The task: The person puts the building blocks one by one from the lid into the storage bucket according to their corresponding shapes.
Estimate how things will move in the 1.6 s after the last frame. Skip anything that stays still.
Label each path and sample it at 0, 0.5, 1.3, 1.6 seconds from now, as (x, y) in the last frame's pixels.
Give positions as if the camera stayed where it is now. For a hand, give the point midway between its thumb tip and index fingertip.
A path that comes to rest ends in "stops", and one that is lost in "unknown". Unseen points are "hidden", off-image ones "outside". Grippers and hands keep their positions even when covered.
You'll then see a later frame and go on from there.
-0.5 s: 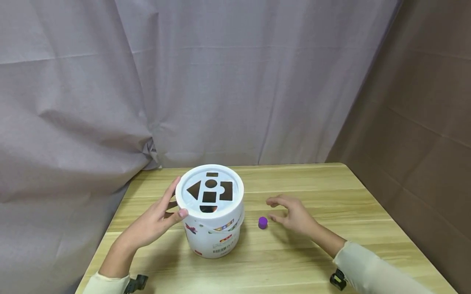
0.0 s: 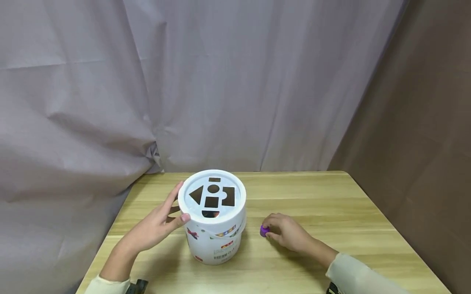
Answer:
purple cylindrical block: (264, 231) (278, 229) (278, 199) (267, 192)
right hand: (271, 231) (284, 227) (287, 194) (275, 186)

